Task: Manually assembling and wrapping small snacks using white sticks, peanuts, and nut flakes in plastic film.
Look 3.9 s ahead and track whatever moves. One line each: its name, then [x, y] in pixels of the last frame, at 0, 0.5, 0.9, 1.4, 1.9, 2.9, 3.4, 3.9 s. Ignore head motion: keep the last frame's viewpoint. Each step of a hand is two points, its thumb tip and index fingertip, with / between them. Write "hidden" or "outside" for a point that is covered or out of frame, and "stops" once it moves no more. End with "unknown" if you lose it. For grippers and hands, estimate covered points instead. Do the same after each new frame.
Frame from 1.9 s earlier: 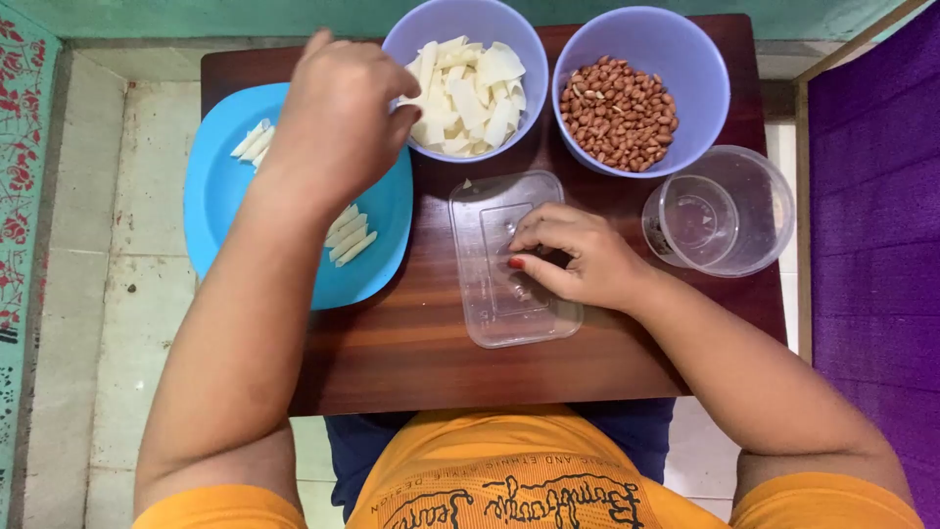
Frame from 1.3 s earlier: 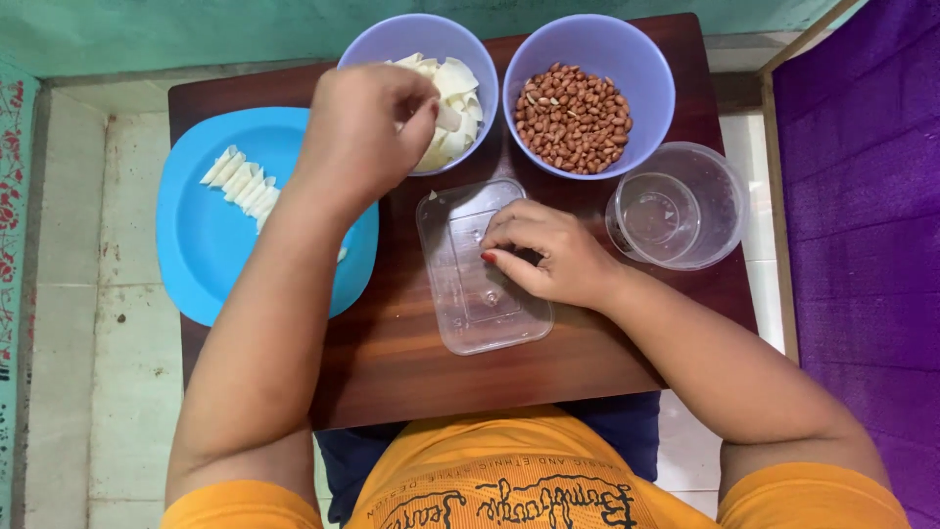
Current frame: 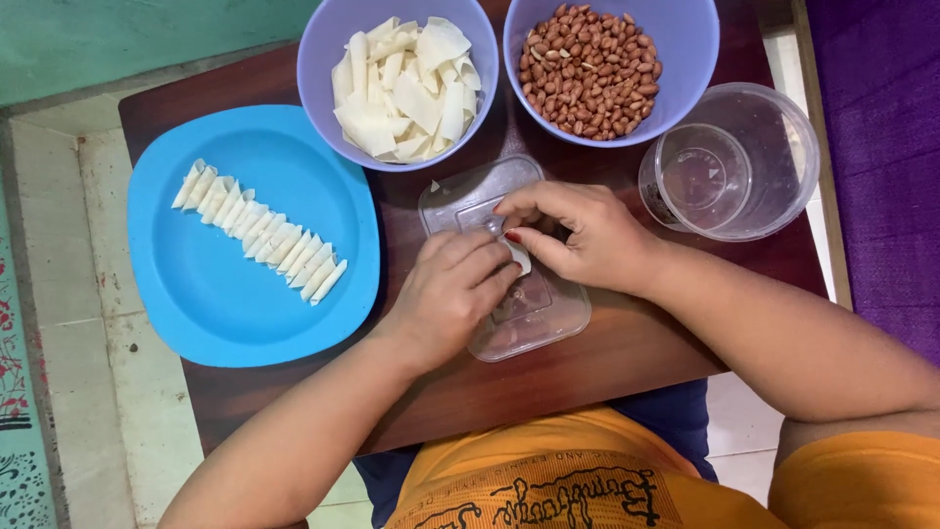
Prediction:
small white pastry wrapper: [517, 256] [519, 266] [513, 244] [510, 240] [501, 235] [500, 243] [502, 242] [495, 226]
left hand: [518, 282]/[523, 272] [522, 282]/[516, 274] [525, 279]/[519, 269] [522, 277]/[509, 267] [509, 267]/[506, 265] [507, 265]/[490, 266] [515, 264]/[506, 255] [509, 259]/[503, 252]
right hand: [512, 227]/[500, 212] [506, 231]/[495, 223] [696, 95]/[683, 88] [634, 71]/[600, 78] [632, 49]/[602, 39] [507, 244]/[494, 227] [514, 248]/[491, 233] [516, 251]/[489, 233]

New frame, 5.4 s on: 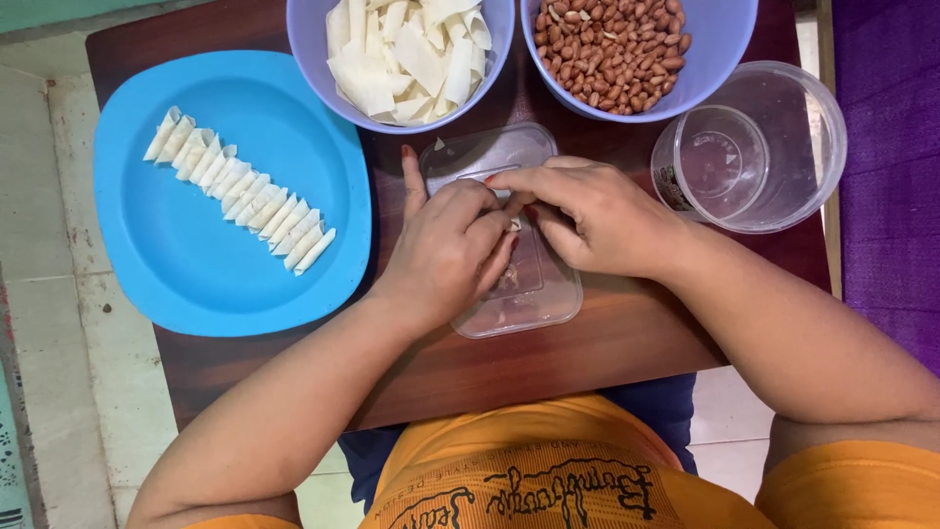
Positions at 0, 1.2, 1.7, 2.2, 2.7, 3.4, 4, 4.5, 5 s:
right hand: [540, 205]/[486, 180] [519, 227]/[540, 221] [519, 223]/[538, 220] [532, 212]/[528, 215] [532, 211]/[517, 209] [518, 230]/[526, 215] [531, 214]/[522, 211] [529, 218]/[518, 208] [519, 228]/[531, 217]

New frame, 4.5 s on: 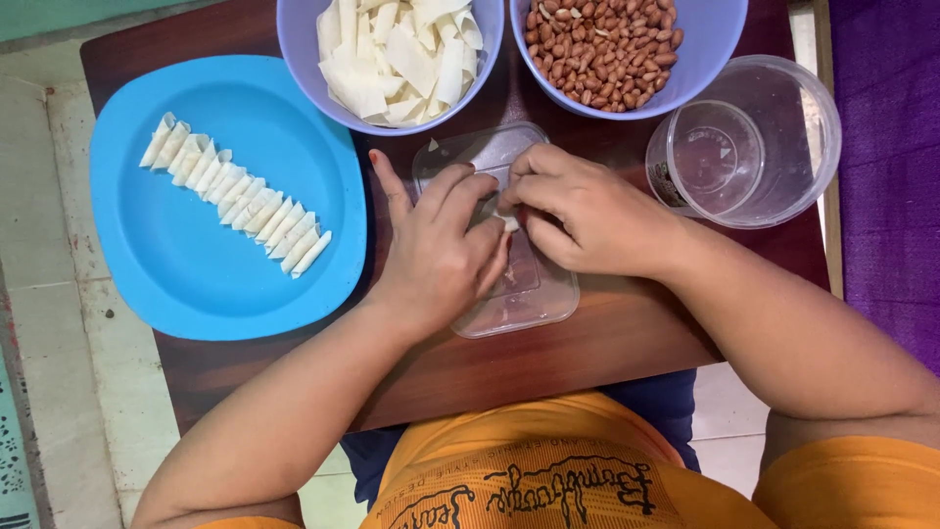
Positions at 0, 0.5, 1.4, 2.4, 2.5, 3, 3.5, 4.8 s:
small white pastry wrapper: [507, 220] [499, 216] [502, 215] [502, 207] [502, 209] [499, 211] [496, 224] [180, 232]
left hand: [506, 229]/[496, 226] [500, 223]/[501, 216] [499, 217]/[498, 211] [495, 215]/[494, 204] [493, 213]/[491, 203] [494, 213]/[493, 188] [499, 236]/[502, 212] [180, 244]/[174, 239]
right hand: [524, 216]/[512, 207] [514, 226]/[525, 215] [509, 219]/[520, 210] [511, 222]/[500, 194] [512, 222]/[504, 196] [506, 215]/[504, 201] [505, 228]/[499, 219] [483, 291]/[473, 277]

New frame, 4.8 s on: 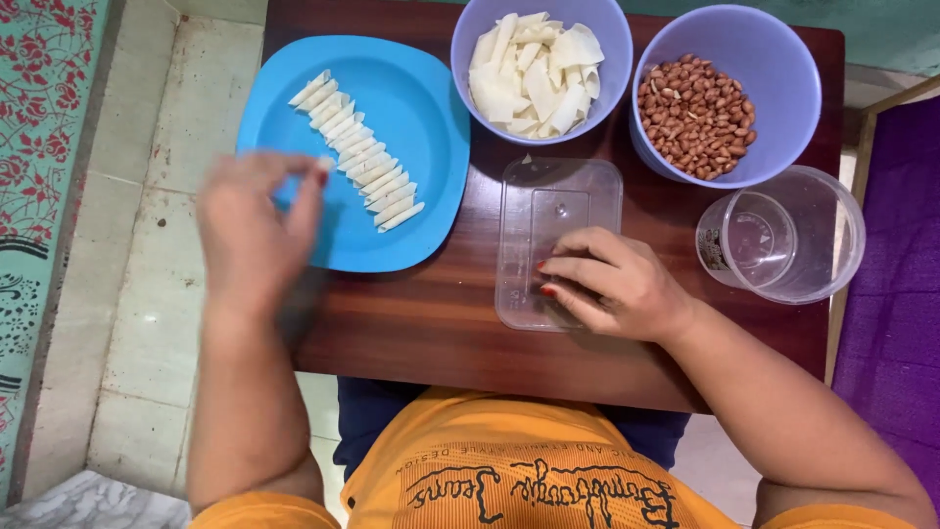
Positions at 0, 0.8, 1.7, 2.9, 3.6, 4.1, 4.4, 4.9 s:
small white pastry wrapper: [323, 165] [407, 213] [409, 219] stops
left hand: [321, 174]/[318, 168] [392, 228]/[396, 220] [399, 223]/[401, 217] [468, 89]/[481, 79] [504, 79]/[528, 43] outside [528, 42]/[544, 22] [515, 72]/[514, 81]
right hand: [548, 285]/[543, 271] [557, 267]/[552, 256] [553, 273]/[547, 264] [554, 262]/[549, 250] [558, 257]/[555, 247] stops

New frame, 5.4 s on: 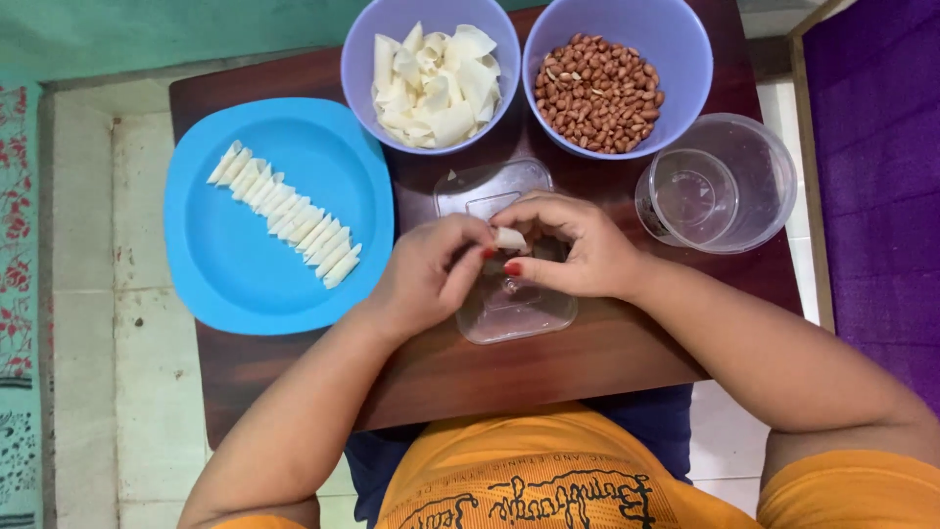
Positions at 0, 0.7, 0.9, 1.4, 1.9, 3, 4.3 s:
left hand: [487, 249]/[495, 239] [486, 249]/[493, 249] [483, 257]/[495, 248] [497, 254]/[496, 249] [497, 261]/[498, 253] [496, 263]/[494, 256] [494, 277]/[499, 267]
right hand: [507, 263]/[495, 223] [527, 234]/[503, 226] [518, 230]/[501, 227] [518, 248]/[494, 235] [542, 243]/[517, 249] [594, 102]/[578, 92] [619, 64]/[597, 65]

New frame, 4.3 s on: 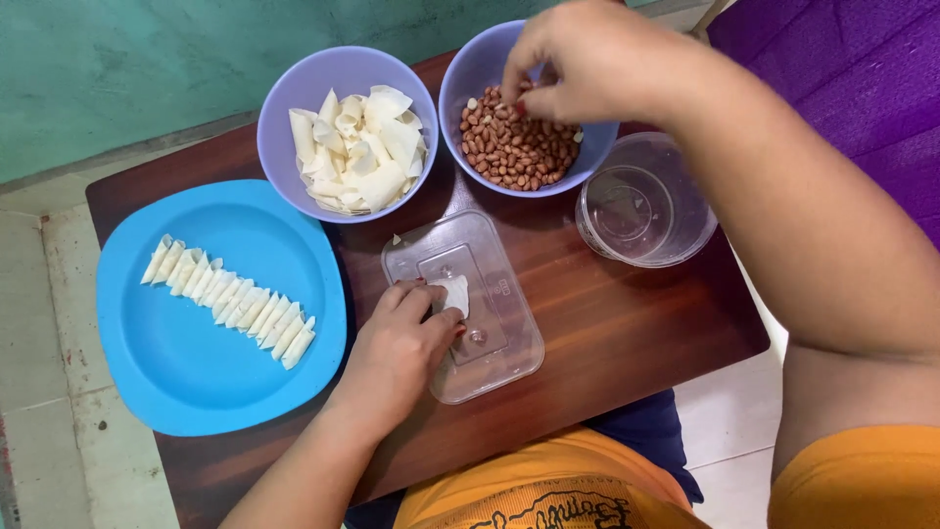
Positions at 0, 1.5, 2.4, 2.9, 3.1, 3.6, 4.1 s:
right hand: [532, 102]/[512, 105] [475, 303]/[468, 300] [455, 287]/[453, 281] [456, 292]/[461, 291] [452, 299]/[461, 298] [463, 305]/[457, 300] [454, 300]/[456, 298]

